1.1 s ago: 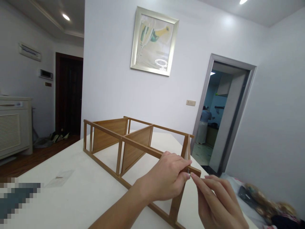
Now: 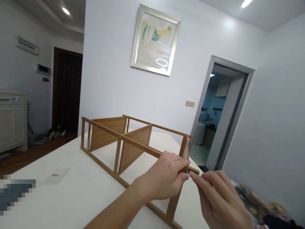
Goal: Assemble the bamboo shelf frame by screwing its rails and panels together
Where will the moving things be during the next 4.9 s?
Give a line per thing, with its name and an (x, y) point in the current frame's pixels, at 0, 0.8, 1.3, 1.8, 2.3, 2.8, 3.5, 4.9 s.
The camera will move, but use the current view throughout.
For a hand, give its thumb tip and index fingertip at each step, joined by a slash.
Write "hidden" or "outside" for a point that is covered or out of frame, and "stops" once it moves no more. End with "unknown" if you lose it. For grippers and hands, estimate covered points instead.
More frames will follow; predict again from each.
small metal hex key: (189, 175) (189, 173) (189, 174) (189, 174) (190, 176) (191, 176) (190, 176) (184, 168)
left hand: (187, 174)/(194, 164) (188, 175)/(194, 164) (188, 174)/(194, 164) (189, 174)/(194, 164) (188, 174)/(194, 164) (188, 173)/(194, 164) (172, 177)/(181, 171) (166, 212)/(162, 209)
right hand: (199, 180)/(189, 174) (202, 177)/(190, 174) (200, 178)/(189, 175) (199, 178)/(190, 174) (196, 179)/(192, 176) (197, 182)/(193, 179) (198, 181)/(193, 178) (187, 172)/(186, 171)

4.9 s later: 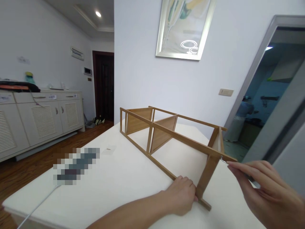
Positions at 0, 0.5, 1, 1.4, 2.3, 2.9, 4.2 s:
small metal hex key: (225, 162) (225, 158) (218, 164) (203, 200) stops
left hand: (198, 198)/(193, 194) (195, 193)/(193, 194) (194, 191)/(193, 192) (197, 195)/(195, 191) (202, 204)/(195, 193) stops
right hand: (230, 167)/(228, 165) (231, 161)/(228, 160) (228, 169)/(221, 168) (212, 209)/(205, 201) (211, 206)/(203, 201) (208, 204)/(209, 205) (207, 205)/(206, 203)

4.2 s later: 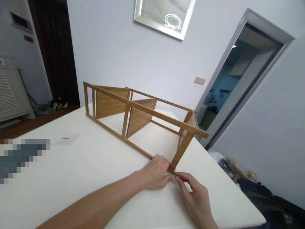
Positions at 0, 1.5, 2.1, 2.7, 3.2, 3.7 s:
right hand: (178, 178)/(177, 176) (181, 178)/(181, 183) (181, 178)/(182, 186) (181, 178)/(182, 188) (181, 177)/(180, 184) (179, 178)/(176, 184)

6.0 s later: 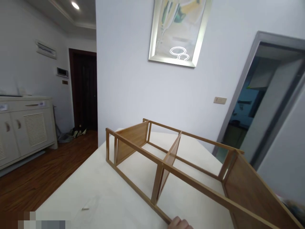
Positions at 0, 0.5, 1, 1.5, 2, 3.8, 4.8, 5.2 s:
bamboo shelf frame: hidden hidden (183, 156) (184, 160) (187, 167) outside (217, 185) (217, 184)

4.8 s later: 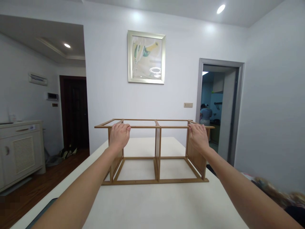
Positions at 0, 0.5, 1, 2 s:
left hand: (129, 127)/(130, 126) (131, 131)/(130, 123) (127, 185)/(131, 181) (118, 194)/(122, 190)
right hand: (190, 128)/(188, 125) (188, 130)/(187, 123) (180, 182)/(175, 179) (191, 191)/(186, 186)

